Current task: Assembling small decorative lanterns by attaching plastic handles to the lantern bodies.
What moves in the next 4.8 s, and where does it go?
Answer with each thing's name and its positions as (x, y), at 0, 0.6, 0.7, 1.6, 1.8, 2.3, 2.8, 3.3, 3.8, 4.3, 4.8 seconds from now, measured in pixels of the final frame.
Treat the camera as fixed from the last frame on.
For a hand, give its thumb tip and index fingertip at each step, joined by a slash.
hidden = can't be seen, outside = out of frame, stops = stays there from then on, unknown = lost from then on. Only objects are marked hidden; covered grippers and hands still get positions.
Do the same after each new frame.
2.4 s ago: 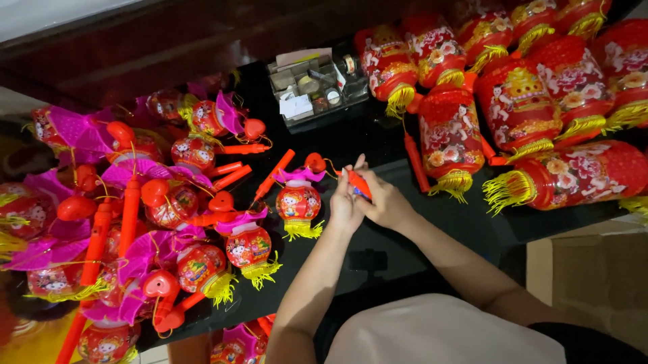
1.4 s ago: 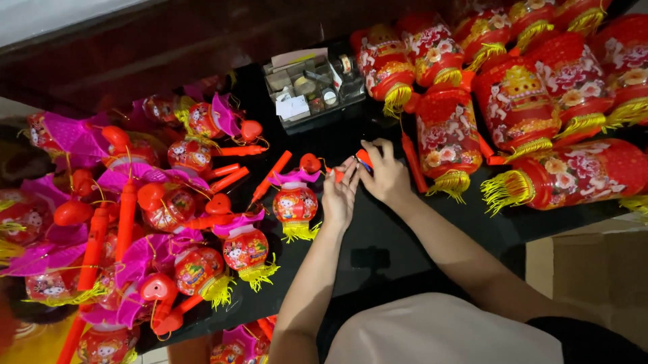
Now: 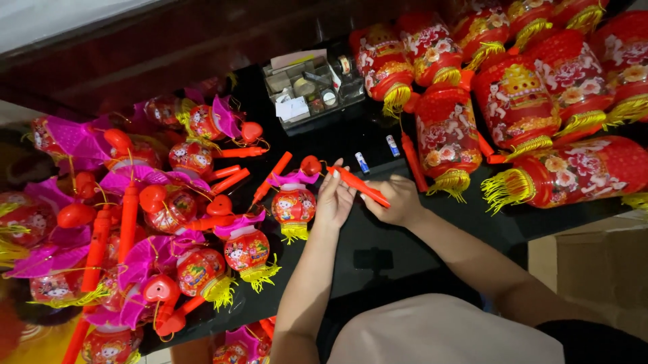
left hand: (338, 172)/(340, 162) (345, 175)/(342, 161) (348, 176)/(344, 161) (346, 175)/(347, 160) (348, 175)/(347, 158) (348, 175)/(347, 163) (349, 176)/(348, 158) stops

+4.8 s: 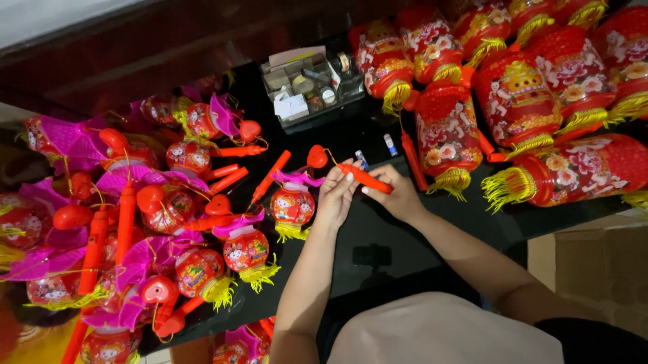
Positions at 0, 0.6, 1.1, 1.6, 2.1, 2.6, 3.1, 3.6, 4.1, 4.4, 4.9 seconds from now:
small round red lantern with magenta canopy: (292, 205) (292, 205) (292, 205) (292, 205) (292, 205) (292, 205) (306, 202) (350, 206) (353, 205) stops
red plastic lantern handle: (364, 179) (365, 180) (364, 180) (366, 181) (364, 185) (375, 173) (382, 180) (380, 197) stops
left hand: (353, 175)/(352, 161) (354, 176)/(352, 163) (357, 176)/(352, 163) (357, 176)/(352, 165) (360, 181)/(354, 168) (377, 219)/(372, 188) (328, 205)/(279, 177) (335, 206)/(339, 189) (344, 213)/(347, 189) (345, 216)/(351, 192) (347, 218)/(351, 193)
right hand: (364, 191)/(369, 176) (364, 190)/(369, 178) (369, 188)/(369, 175) (362, 196)/(368, 175) (369, 192)/(363, 181) (379, 183)/(379, 169) (380, 178)/(374, 172) (380, 192)/(367, 179) stops

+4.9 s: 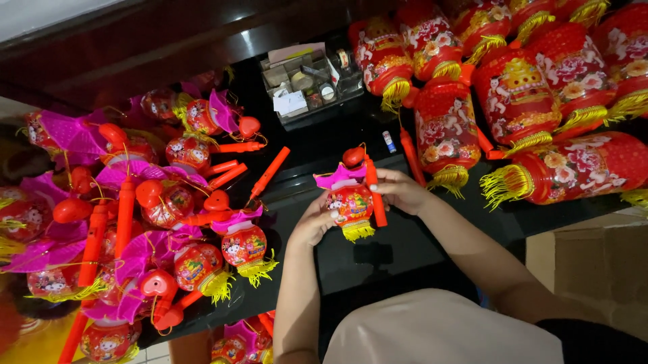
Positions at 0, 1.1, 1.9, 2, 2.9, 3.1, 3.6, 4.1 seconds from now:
small round red lantern with magenta canopy: (349, 201) (348, 201) (236, 343) outside outside stops
red plastic lantern handle: (376, 193) (384, 185) (268, 314) (252, 339) hidden hidden hidden hidden
small round red lantern with magenta canopy and handle: (243, 244) (243, 244) (243, 244) (243, 244) (243, 244) (242, 229) (212, 250) (290, 199)
left hand: (341, 212)/(346, 187) (337, 211)/(337, 206) (244, 360)/(218, 346) outside (282, 237)/(227, 233) (270, 233)/(228, 229) (231, 248)/(184, 256) (264, 232)/(239, 213)
right hand: (373, 188)/(363, 179) (381, 211)/(376, 197) (268, 328)/(263, 325) (246, 345)/(240, 341) (360, 268)/(340, 259) (423, 245)/(399, 228) (346, 234)/(332, 187) (285, 214)/(285, 167)

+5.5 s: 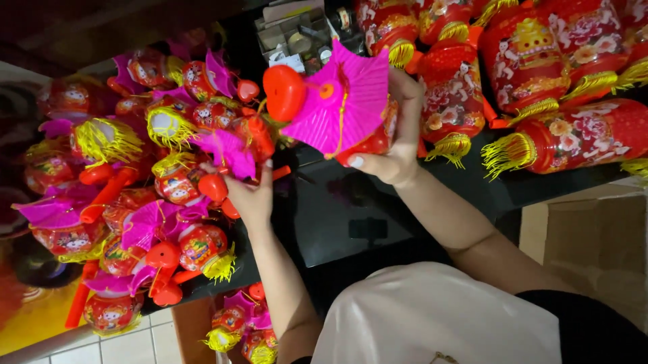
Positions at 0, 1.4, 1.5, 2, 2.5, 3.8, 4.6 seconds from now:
small round red lantern with magenta canopy and handle: (354, 116) (376, 87) (359, 100) (448, 107) (387, 121) (359, 181) (363, 191)
small round red lantern with magenta canopy and handle: (241, 147) (236, 134) (240, 138) (214, 157) (219, 168) (235, 177) (235, 177)
left hand: (270, 167)/(225, 156) (232, 144)/(219, 141) (232, 144)/(209, 136) (209, 154)/(176, 151) (231, 176)/(186, 183) (390, 202)/(384, 172) (327, 179)/(346, 127)
right hand: (343, 157)/(385, 69) (373, 116)/(417, 56) (365, 133)/(395, 69) (385, 144)/(398, 83) (392, 149)/(393, 92) (406, 160)/(392, 123) (416, 134)/(398, 128)

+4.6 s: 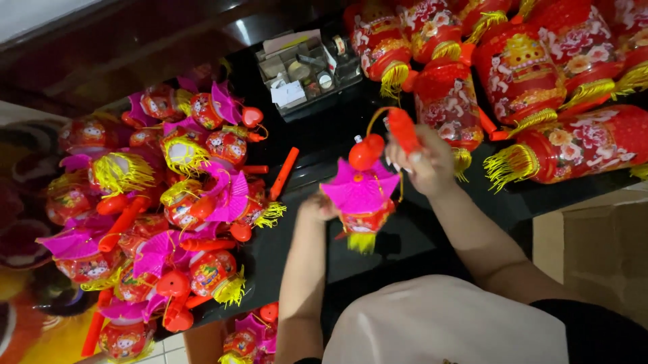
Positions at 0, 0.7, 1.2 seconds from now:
small round red lantern with magenta canopy and handle: (362, 205) (337, 178) (334, 176)
left hand: (329, 195)/(346, 144) (310, 172)/(334, 162) (315, 173)/(328, 155)
right hand: (412, 147)/(395, 143) (380, 144)/(371, 164) (375, 145)/(368, 165)

